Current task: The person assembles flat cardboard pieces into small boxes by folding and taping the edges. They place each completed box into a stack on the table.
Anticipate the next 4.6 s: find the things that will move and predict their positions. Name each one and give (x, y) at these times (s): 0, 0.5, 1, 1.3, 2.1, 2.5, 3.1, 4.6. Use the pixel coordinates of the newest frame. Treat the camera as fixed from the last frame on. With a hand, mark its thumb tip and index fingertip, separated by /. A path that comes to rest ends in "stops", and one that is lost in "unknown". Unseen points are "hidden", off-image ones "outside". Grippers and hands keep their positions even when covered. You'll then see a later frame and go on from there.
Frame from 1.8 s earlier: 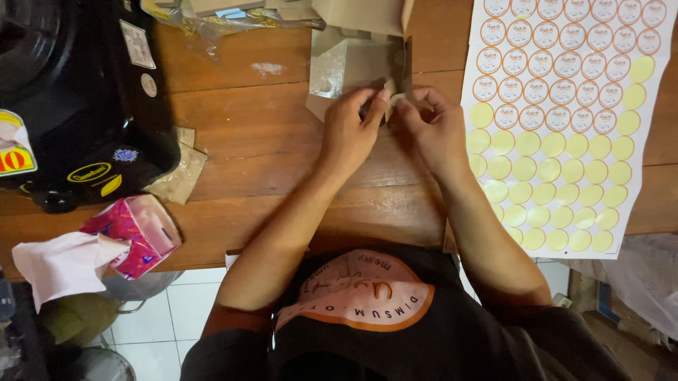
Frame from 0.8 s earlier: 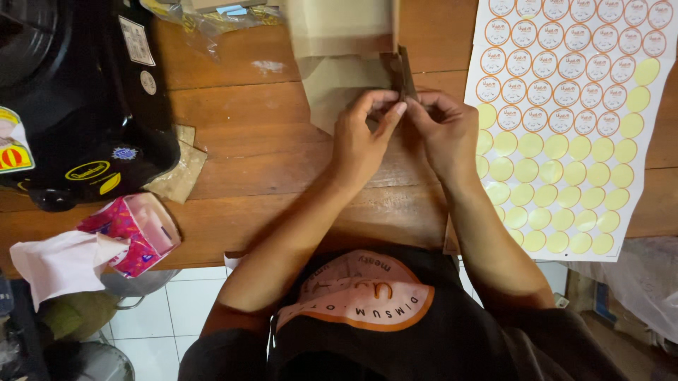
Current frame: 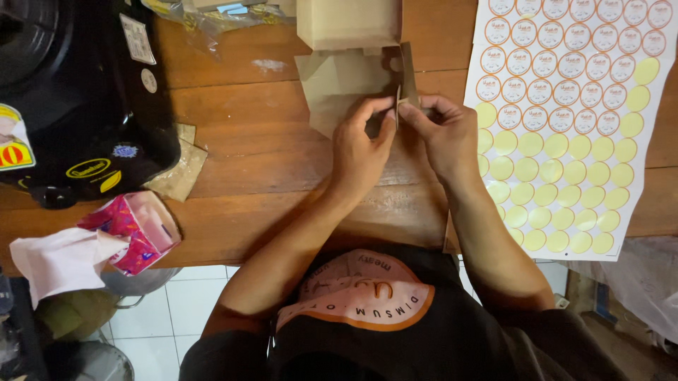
folded brown cardboard box: (353, 58) (349, 67) (327, 87) (321, 90) (334, 108) (339, 113) (346, 92) (360, 72)
left hand: (393, 114)/(394, 100) (400, 121)/(395, 113) (404, 128)/(390, 121) (401, 127)/(390, 123) (371, 136)/(398, 113) (346, 161)/(361, 154) (377, 129)/(376, 132) (399, 94)/(396, 100)
right hand: (396, 106)/(401, 103) (403, 113)/(406, 114) (401, 111)/(404, 109) (399, 118)/(398, 115) (402, 110)/(399, 105) (390, 96)/(389, 74) (416, 124)/(408, 85) (418, 89)/(420, 84)

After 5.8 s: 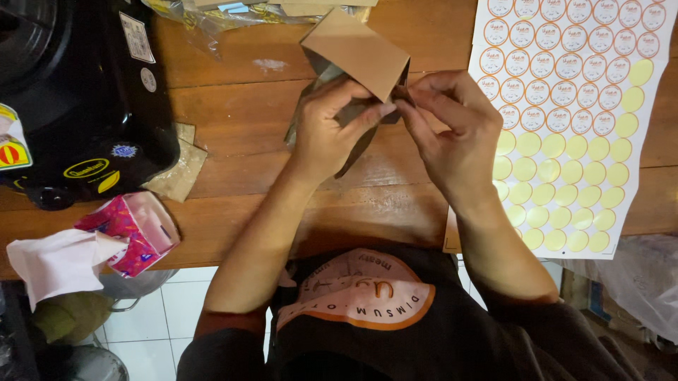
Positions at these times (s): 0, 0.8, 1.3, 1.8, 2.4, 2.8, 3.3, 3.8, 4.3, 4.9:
folded brown cardboard box: (355, 74) (360, 75) (353, 75) (352, 77) (361, 81) (354, 80) (353, 76) (373, 61) (376, 107) (362, 100)
left hand: (392, 106)/(387, 102) (407, 115)/(398, 90) (390, 108)/(389, 90) (391, 101)/(387, 91) (397, 102)/(394, 88) (392, 100)/(389, 88) (388, 97)/(386, 84) (380, 89)/(398, 52) (410, 117)/(406, 87) (396, 106)/(387, 87)
right hand: (400, 100)/(406, 93) (420, 92)/(428, 93) (412, 95)/(420, 94) (406, 91)/(411, 86) (417, 88)/(419, 91) (405, 100)/(413, 83) (411, 101)/(407, 89) (395, 101)/(404, 70) (406, 103)/(417, 87) (414, 86)/(407, 91)

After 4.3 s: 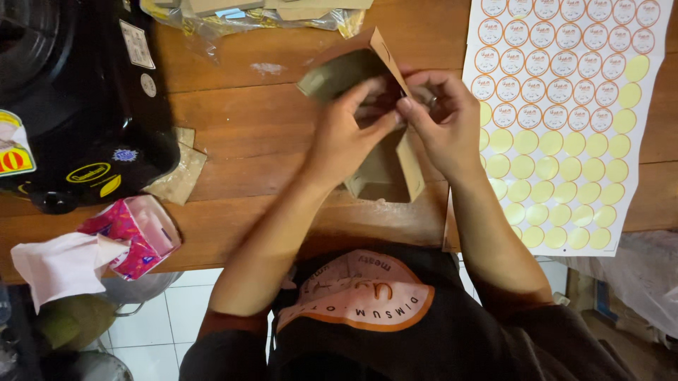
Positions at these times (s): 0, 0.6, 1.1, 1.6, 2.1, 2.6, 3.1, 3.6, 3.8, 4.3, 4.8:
folded brown cardboard box: (371, 106) (358, 100) (362, 96) (361, 102) (361, 101) (355, 95) (354, 82) (377, 108) (367, 107) (364, 110) (364, 124)
left hand: (405, 115)/(400, 86) (391, 105)/(382, 86) (386, 114)/(385, 95) (392, 114)/(386, 90) (398, 112)/(388, 89) (394, 111)/(380, 83) (378, 116)/(384, 117) (375, 164)/(377, 169) (335, 140)/(336, 147) (326, 84)/(324, 48) (337, 112)/(332, 68)
right hand: (400, 101)/(411, 86) (408, 84)/(402, 90) (395, 99)/(394, 102) (397, 96)/(396, 92) (395, 105)/(400, 94) (394, 102)/(386, 94) (413, 105)/(442, 52) (421, 89)/(417, 68) (408, 133)/(400, 108) (397, 62)/(390, 30) (387, 90)/(381, 57)

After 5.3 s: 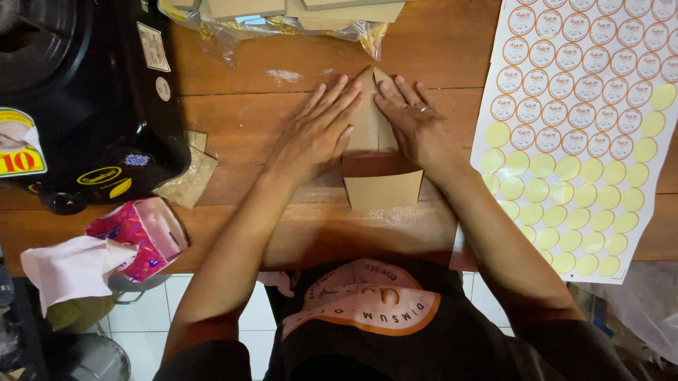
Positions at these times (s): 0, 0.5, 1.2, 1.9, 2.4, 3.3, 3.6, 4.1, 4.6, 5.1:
folded brown cardboard box: (379, 148) (379, 147) (380, 147) (379, 145) (379, 143) (392, 132) (378, 149) (410, 139) (537, 27) outside
left hand: (353, 128)/(367, 93) (350, 127)/(358, 88) (362, 111)/(365, 69) (359, 113)/(358, 80) (357, 99)/(346, 79) (377, 169)/(389, 125) (343, 165)/(370, 162) (405, 143)/(391, 94) (508, 58)/(484, 23) outside
right hand: (389, 118)/(375, 95) (391, 112)/(381, 86) (393, 103)/(375, 67) (390, 102)/(382, 74) (388, 101)/(389, 58) (435, 150)/(425, 136) (410, 197)/(396, 170) (465, 119)/(470, 118) (623, 45)/(654, 16) outside

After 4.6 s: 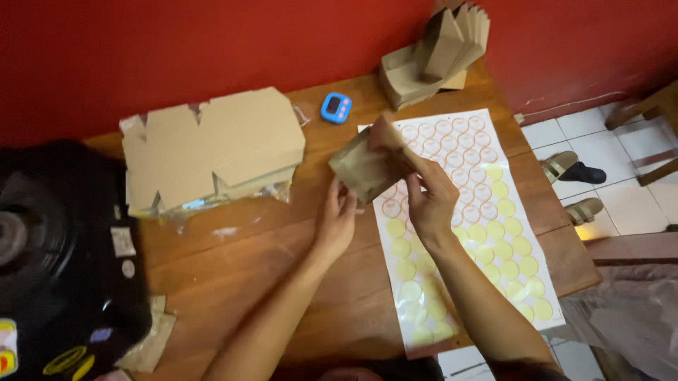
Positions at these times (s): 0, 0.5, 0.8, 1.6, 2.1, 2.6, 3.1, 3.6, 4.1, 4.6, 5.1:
folded brown cardboard box: (376, 161) (413, 43) (413, 45) (415, 50) (421, 57) (421, 57) (421, 57) (421, 57) (421, 57) hidden hidden
flat die-cut cardboard blank: (212, 145) (212, 145) (212, 145) (212, 145) (212, 145) (212, 145) (212, 145) (196, 140) (216, 193) (269, 259) (268, 255)
left hand: (356, 185)/(341, 169) (396, 84)/(379, 55) (400, 79)/(384, 56) (409, 77)/(401, 49) (410, 71)/(398, 39) (406, 87)/(393, 58) (255, 169)/(244, 146) (231, 186)/(225, 165) (231, 224)/(233, 219) (293, 304)/(286, 294) (294, 276)/(284, 268)
right hand: (409, 164)/(408, 150) (453, 49)/(450, 29) (447, 52)/(445, 31) (433, 54)/(430, 63) (454, 36)/(462, 36) (442, 53)/(457, 52) (282, 158)/(272, 140) (254, 155)/(252, 154) (276, 213)/(265, 206) (337, 296)/(324, 275) (320, 264)/(313, 250)

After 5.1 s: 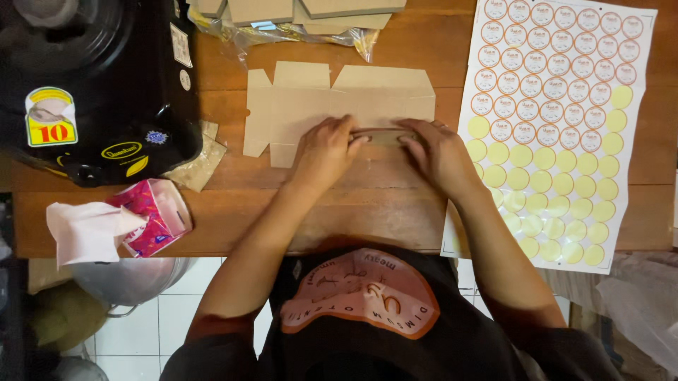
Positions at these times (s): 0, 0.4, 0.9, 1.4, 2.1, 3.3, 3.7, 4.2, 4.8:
left hand: (360, 145)/(352, 133) (368, 156)/(363, 138) (392, 156)/(395, 148) (352, 159)/(357, 146) (346, 168)/(339, 168) (372, 150)/(377, 136) (372, 171)/(371, 140) (382, 134)/(372, 100) (380, 136)/(379, 87)
right hand: (397, 138)/(393, 120) (394, 148)/(419, 145) (408, 169)/(409, 166) (393, 146)/(394, 139) (352, 136)/(362, 132) (380, 136)/(412, 88) (398, 140)/(426, 90) (392, 108)/(402, 49) (404, 102)/(405, 94)

